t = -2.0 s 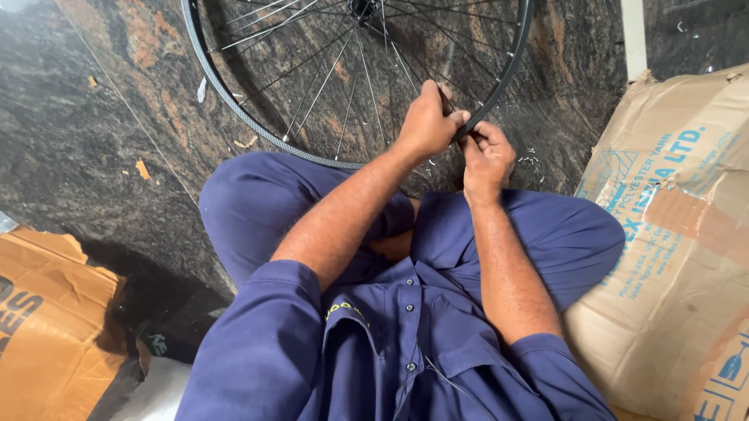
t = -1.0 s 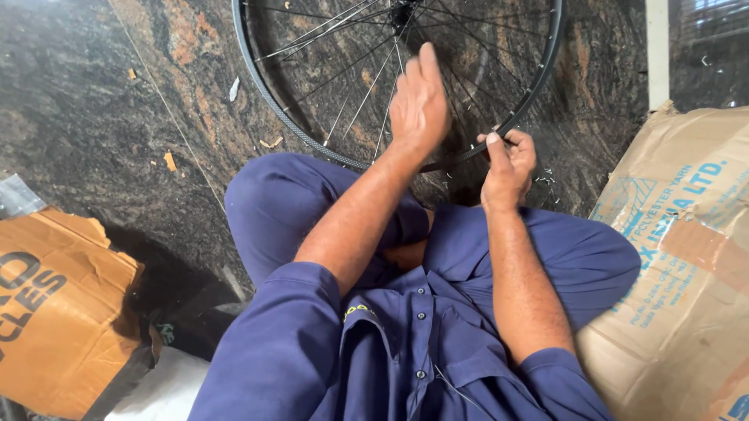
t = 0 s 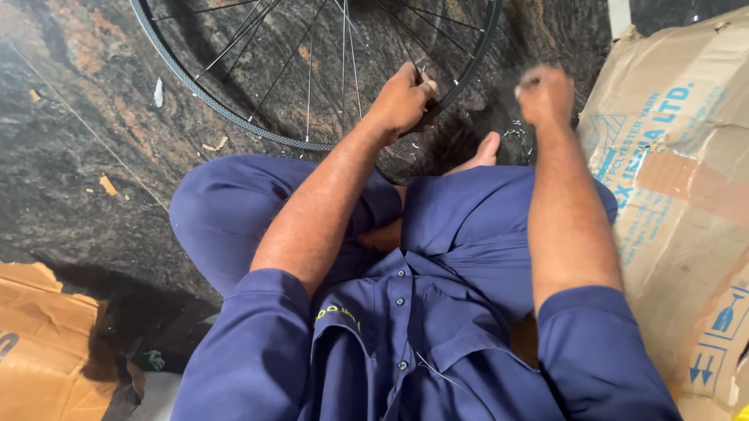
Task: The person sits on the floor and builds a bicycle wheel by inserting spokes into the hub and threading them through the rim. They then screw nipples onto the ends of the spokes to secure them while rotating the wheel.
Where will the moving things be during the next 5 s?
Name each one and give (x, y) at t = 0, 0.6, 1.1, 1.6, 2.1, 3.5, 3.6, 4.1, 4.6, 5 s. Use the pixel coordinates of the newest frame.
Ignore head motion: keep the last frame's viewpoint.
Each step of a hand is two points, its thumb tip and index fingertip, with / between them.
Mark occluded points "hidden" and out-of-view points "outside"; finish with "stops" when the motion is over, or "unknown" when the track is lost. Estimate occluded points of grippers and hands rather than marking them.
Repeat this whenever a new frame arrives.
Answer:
black spoked bicycle wheel: (322, 6) (338, 6) (336, 5) (336, 13) (334, 15) outside outside outside outside outside
left hand: (434, 81)/(428, 85) (445, 89)/(434, 90) (446, 86)/(433, 92) (441, 88)/(430, 92) (440, 85)/(430, 89) (443, 88)/(454, 75) (444, 92)/(456, 74) (444, 92)/(456, 73) (444, 91)/(456, 75) (442, 97)/(456, 83)
right hand: (518, 90)/(523, 81) (521, 118)/(533, 109) (459, 119)/(461, 109) (446, 116)/(467, 109) (447, 113)/(465, 109) (457, 101)/(459, 91) (458, 104)/(461, 92) (459, 105)/(463, 97) (456, 106)/(458, 96) (456, 110)/(459, 100)

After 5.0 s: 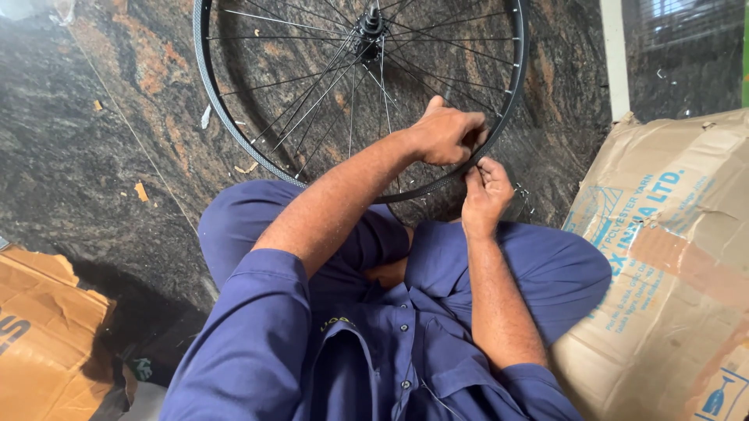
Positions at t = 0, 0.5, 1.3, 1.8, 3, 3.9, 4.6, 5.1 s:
black spoked bicycle wheel: (367, 41) (414, 77) (432, 80) (439, 77) (439, 78) (443, 79) (452, 76) (451, 73)
left hand: (461, 154)/(474, 143) (468, 213)/(479, 203) (447, 210)/(467, 214) (449, 208)/(464, 213) (450, 206)/(472, 210) (456, 204)/(471, 208) (462, 202)/(479, 208) (464, 200)/(489, 203)
right hand: (471, 167)/(475, 158) (463, 229)/(462, 214) (545, 70)/(551, 50) (575, 68)/(558, 81) (564, 25)/(556, 32) outside outside outside

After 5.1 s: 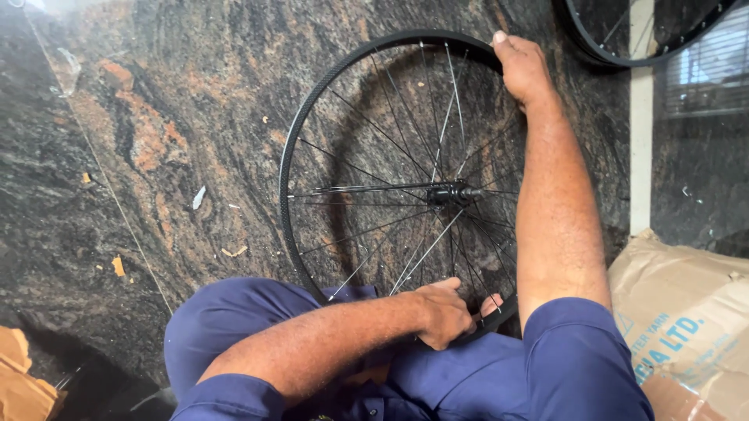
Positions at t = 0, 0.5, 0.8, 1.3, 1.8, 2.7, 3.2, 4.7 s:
black spoked bicycle wheel: (442, 194) (443, 191) (438, 183) (439, 187) (437, 185) (439, 175) (440, 174) (392, 139)
left hand: (438, 337)/(464, 338) (434, 333)/(451, 338) (434, 328)/(456, 328) (431, 332)/(449, 334) (430, 330)/(449, 332) (427, 325)/(449, 323) (426, 323)/(449, 326) (453, 272)/(455, 266)
right hand: (496, 37)/(492, 49) (524, 50)/(523, 46) (559, 104)/(557, 93) (565, 101)/(559, 112) (572, 145)/(564, 147) (568, 192)/(562, 187) (547, 213)/(556, 201) (543, 261)/(512, 235)

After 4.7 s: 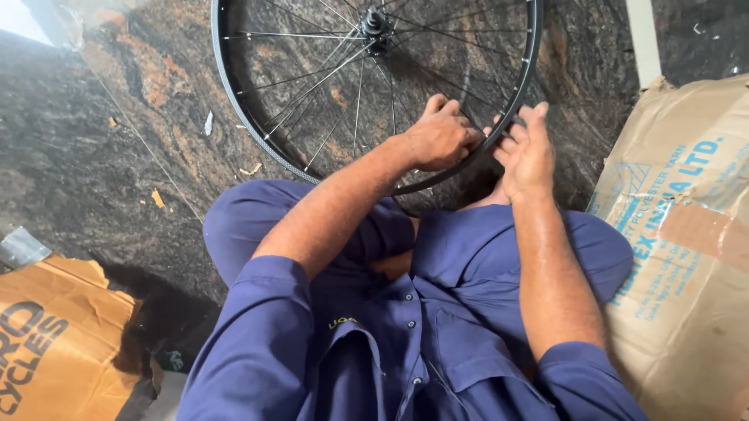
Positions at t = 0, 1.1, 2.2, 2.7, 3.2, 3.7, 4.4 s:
black spoked bicycle wheel: (374, 33) (372, 28) (366, 28) (372, 28) (369, 33) (372, 29) (395, 41)
left hand: (462, 154)/(465, 149) (502, 87)/(491, 87) (502, 90)/(497, 79) (410, 53)/(402, 64) (391, 51)/(389, 50) (404, 94)/(398, 80) (441, 149)/(424, 137)
right hand: (546, 110)/(517, 107) (546, 86)/(521, 84) (494, 99)/(510, 77) (487, 105)/(518, 76) (491, 103)/(525, 73) (489, 100)/(523, 69) (494, 108)/(525, 79)

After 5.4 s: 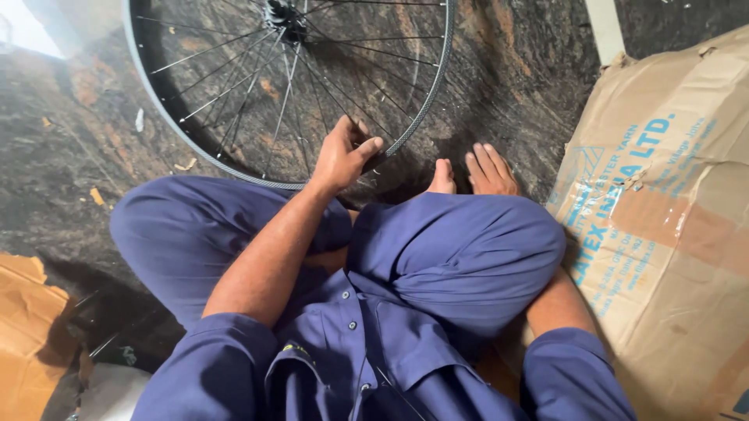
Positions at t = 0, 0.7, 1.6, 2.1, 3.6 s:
black spoked bicycle wheel: (287, 23) (287, 26) (282, 36) (284, 61) (288, 51)
left hand: (379, 139)/(364, 134) (381, 135)/(365, 130) (386, 124)/(374, 118) (385, 124)/(373, 117) (395, 132)/(372, 117)
right hand: (473, 175)/(470, 153) (494, 163)/(495, 158) (424, 156)/(416, 159) (403, 159)/(405, 151) (400, 149)/(401, 141)

